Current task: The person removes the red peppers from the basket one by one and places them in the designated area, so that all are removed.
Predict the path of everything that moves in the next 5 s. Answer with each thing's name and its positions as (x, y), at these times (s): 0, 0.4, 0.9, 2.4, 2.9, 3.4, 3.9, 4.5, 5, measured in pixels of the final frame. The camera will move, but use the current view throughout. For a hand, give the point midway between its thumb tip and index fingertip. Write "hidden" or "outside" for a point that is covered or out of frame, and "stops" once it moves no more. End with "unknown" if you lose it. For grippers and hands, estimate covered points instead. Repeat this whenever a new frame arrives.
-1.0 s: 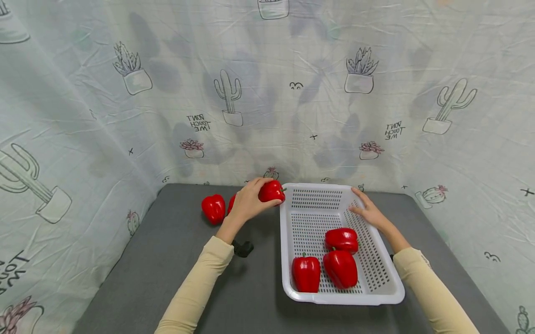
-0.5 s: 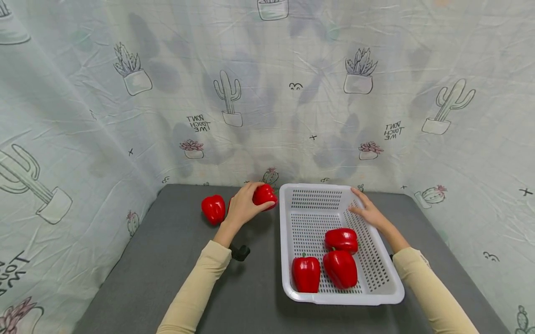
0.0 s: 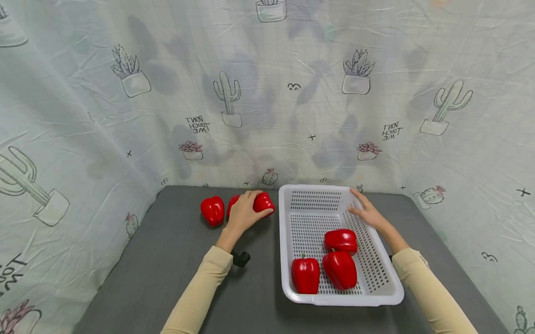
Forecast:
red bell pepper: (262, 204) (263, 208) (263, 210) (258, 216) stops
left hand: (263, 202) (266, 205) (264, 209) (284, 199) (309, 204) (330, 210) (343, 228) (341, 240) (340, 244)

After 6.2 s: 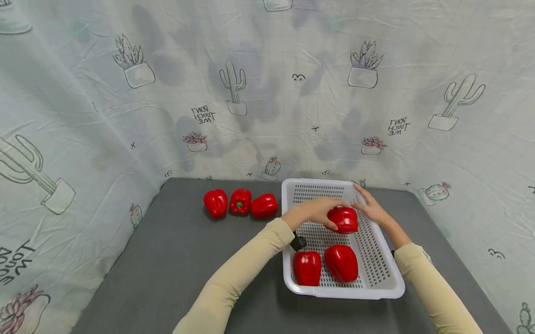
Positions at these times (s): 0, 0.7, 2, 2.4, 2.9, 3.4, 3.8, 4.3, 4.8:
red bell pepper: (342, 220) (323, 202) (268, 202) (254, 210) (238, 221) (222, 224) (216, 224) stops
left hand: (341, 220) (320, 203) (263, 204) (248, 213) (232, 223) (216, 226) (209, 225) (208, 224) (217, 216)

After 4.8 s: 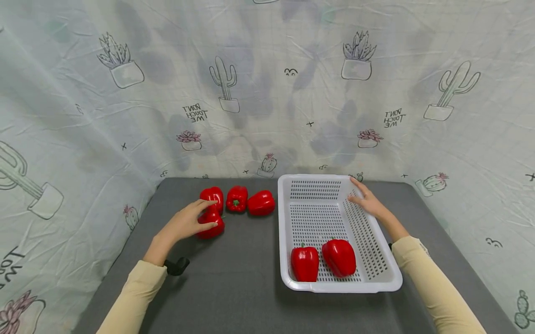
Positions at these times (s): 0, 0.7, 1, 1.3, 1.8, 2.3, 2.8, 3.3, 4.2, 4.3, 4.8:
left hand: (212, 215) (251, 215) (265, 217) (283, 221) (301, 243) (309, 257) (310, 262) (310, 267) stops

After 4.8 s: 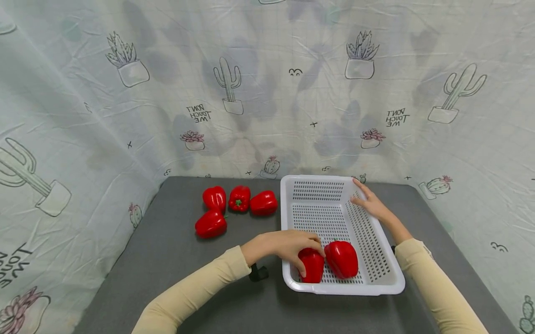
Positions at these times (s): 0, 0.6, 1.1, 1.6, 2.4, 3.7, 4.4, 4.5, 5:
red bell pepper: (310, 264) (312, 252) (299, 232) (274, 221) (247, 227) (240, 224) stops
left hand: (313, 269) (313, 257) (300, 236) (273, 224) (247, 229) (240, 224) (256, 213) (261, 212) (291, 215)

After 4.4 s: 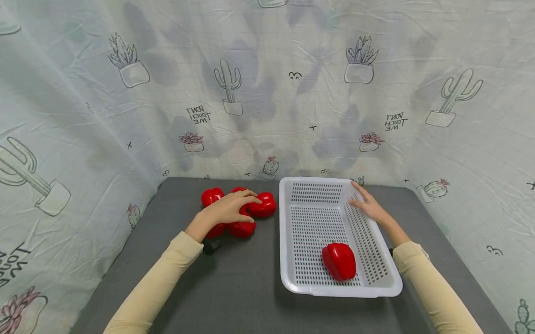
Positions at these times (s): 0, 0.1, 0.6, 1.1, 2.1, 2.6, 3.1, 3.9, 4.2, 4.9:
red bell pepper: (339, 262) (339, 262) (339, 262) (339, 262) (339, 262) (339, 262) (337, 264) (338, 248) (335, 241) (318, 226)
left hand: (254, 214) (259, 213) (289, 216) (316, 231) (340, 251) (340, 257) (338, 259) (336, 242) (332, 236) (314, 222)

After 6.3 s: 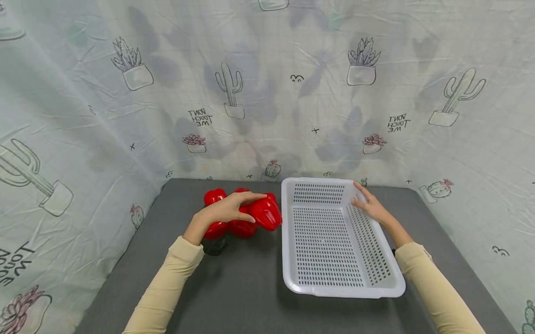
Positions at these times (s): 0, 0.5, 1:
red bell pepper: (265, 213) (266, 223) (267, 225)
left hand: (257, 210) (260, 220) (264, 222)

